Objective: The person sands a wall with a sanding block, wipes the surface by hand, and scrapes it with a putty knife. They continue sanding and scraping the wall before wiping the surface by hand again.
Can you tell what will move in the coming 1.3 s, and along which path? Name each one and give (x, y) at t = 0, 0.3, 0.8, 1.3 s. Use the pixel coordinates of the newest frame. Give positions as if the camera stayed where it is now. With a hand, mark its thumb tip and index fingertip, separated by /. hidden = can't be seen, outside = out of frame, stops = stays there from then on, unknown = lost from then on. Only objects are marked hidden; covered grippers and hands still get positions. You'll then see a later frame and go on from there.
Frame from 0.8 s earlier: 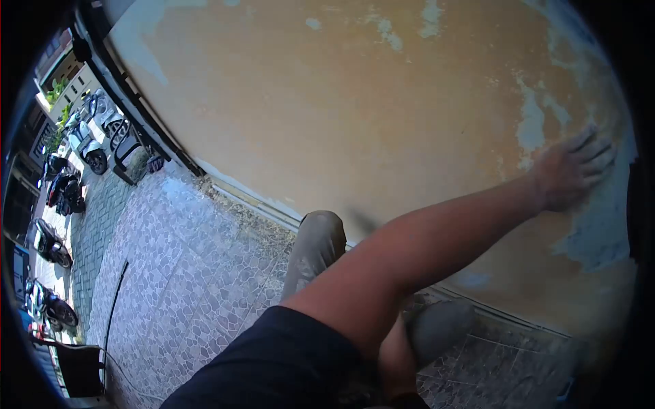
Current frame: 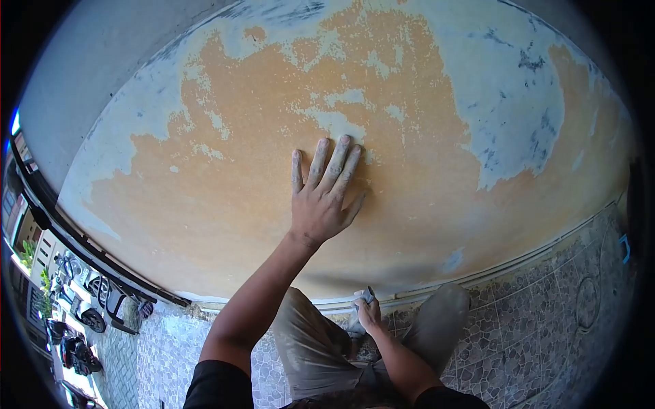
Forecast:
putty knife with dark handle: hidden hidden (359, 316) (364, 333)
left hand: (363, 194)/(357, 147) (375, 193)/(366, 144) (368, 239)/(357, 201) (349, 300)/(351, 295)
right hand: (357, 300)/(356, 294) (357, 301)/(356, 295) (363, 296)/(364, 287) (354, 308)/(341, 305)

